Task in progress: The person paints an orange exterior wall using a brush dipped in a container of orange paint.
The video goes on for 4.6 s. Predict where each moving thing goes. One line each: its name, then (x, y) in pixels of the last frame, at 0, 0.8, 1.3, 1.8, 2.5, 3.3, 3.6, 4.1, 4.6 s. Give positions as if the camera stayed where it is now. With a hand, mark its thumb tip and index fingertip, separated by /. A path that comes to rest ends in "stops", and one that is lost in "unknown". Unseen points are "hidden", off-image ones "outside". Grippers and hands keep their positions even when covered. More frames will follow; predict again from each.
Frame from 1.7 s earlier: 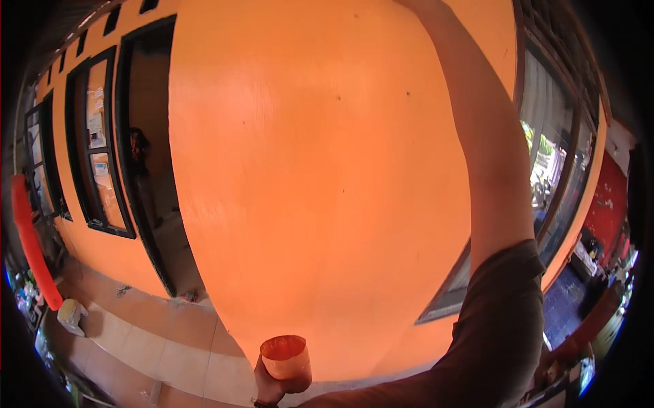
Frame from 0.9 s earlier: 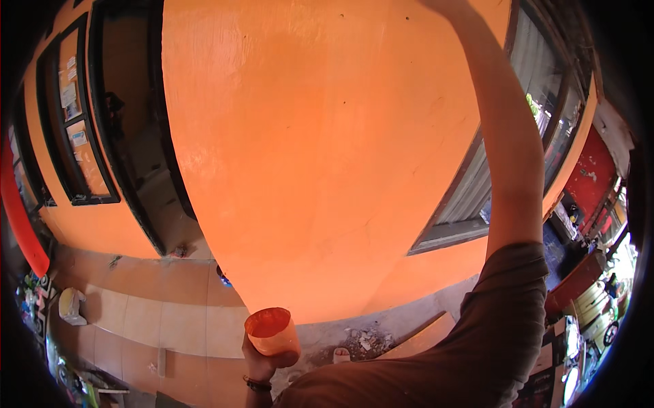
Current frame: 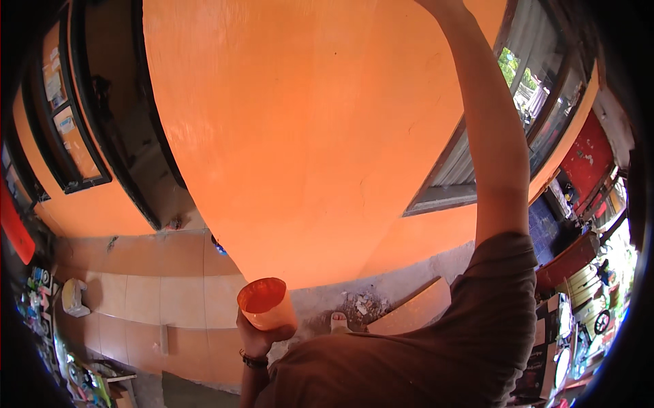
orange plastic paint container: (267, 306) (266, 310) (265, 316) (264, 316) (264, 317) (270, 305) (265, 290) (257, 249) (260, 260)
wide paintbrush with wooden handle: (351, 117) (376, 81) (325, 221) (319, 204) (312, 236) (345, 74) (360, 53) hidden outside
right hand: outside (361, 90)/(351, 81) (324, 223)/(316, 224) (316, 205)/(313, 205) (309, 234)/(303, 233) (347, 82)/(332, 72) (350, 65)/(348, 56) unknown

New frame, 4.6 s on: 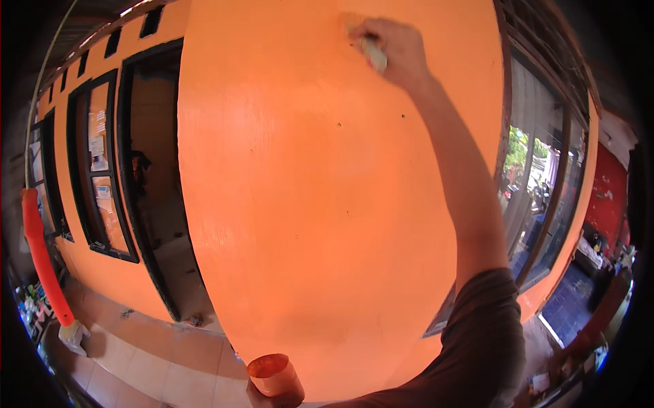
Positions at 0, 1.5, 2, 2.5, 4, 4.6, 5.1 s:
orange plastic paint container: (275, 378) outside outside outside outside stops
wide paintbrush with wooden handle: (365, 43) (395, 395) (479, 382) outside outside outside (457, 407)
left hand: (277, 376)/(272, 367) outside outside outside outside outside outside
right hand: (361, 51)/(357, 32) (403, 394)/(401, 386) (492, 379)/(494, 365) outside outside (451, 407)/outside outside

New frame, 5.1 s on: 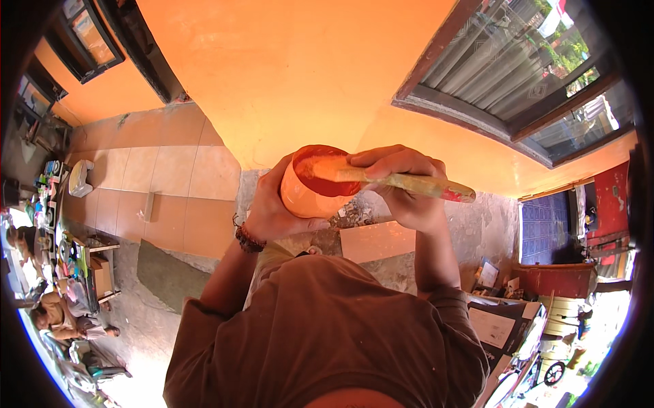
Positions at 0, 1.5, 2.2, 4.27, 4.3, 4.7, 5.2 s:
orange plastic paint container: (319, 182) (316, 181) (318, 183) (277, 58) stops
wide paintbrush with wooden handle: (376, 176) (363, 178) (361, 149) hidden hidden hidden hidden
left hand: (328, 218)/(315, 152) (326, 218)/(317, 155) (325, 210)/(308, 152) (290, 78)/(271, 49) (288, 78)/(271, 49) (289, 82)/(269, 54) (281, 66)/(273, 51)
right hand: (370, 176)/(366, 169) (346, 175)/(345, 166) (356, 154)/(352, 130) unknown

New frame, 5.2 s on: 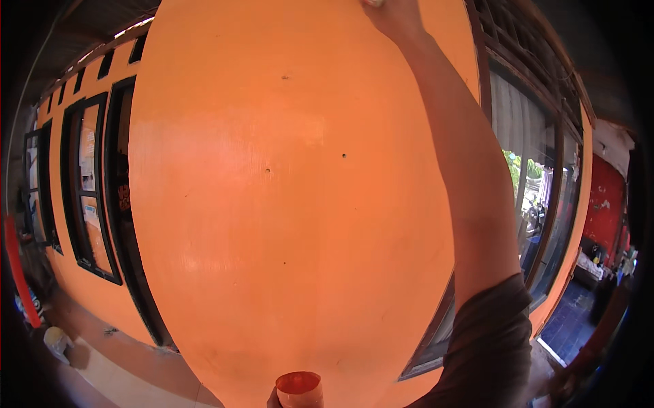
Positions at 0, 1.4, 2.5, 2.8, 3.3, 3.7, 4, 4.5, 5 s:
orange plastic paint container: (299, 391) (294, 405) outside outside outside outside outside outside outside
wide paintbrush with wooden handle: (372, 2) hidden (350, 107) (346, 174) (341, 326) (360, 286) (336, 386) (342, 313) (323, 393)
left hand: (307, 397)/(294, 379) outside/(292, 399) outside outside outside outside outside outside outside/(260, 398)
right hand: outside outside (352, 65)/(351, 52) (352, 166)/(343, 162) (339, 329)/(331, 324) (349, 275)/(344, 276) (338, 391)/(332, 391) (337, 308)/(331, 309) (325, 396)/(321, 395)

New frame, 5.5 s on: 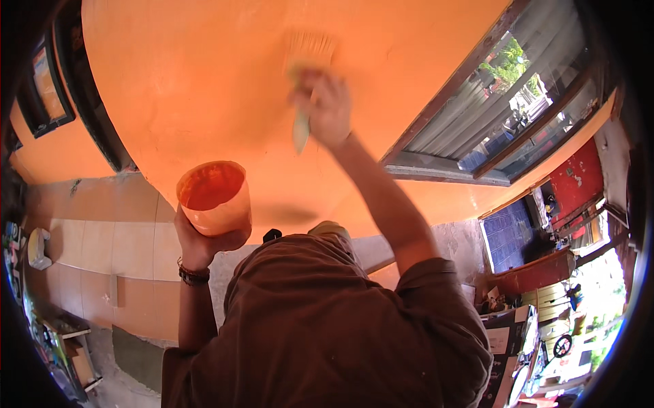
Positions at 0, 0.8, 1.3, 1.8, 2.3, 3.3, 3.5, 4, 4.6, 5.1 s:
orange plastic paint container: (216, 201) (216, 226) (220, 241) (203, 261) (190, 241) (222, 163) (212, 167) (202, 226) (228, 262) (292, 258)
wide paintbrush with wooden handle: (305, 84) (293, 153) (285, 144) (287, 155) (349, 18) hidden hidden outside (328, 243) (341, 228)
left hand: (235, 223)/(201, 178) (243, 254)/(207, 210) (258, 271)/(215, 228) (234, 290)/(219, 251) (212, 272)/(190, 223) (243, 186)/(216, 147) (235, 191)/(213, 156) (202, 231)/(196, 205) (252, 305)/(228, 236) (318, 289)/(286, 233)
right hand: (296, 94)/(295, 92) (289, 165)/(288, 165) (284, 161)/(282, 160) (283, 180)/(281, 175) (346, 31)/(343, 24) unknown

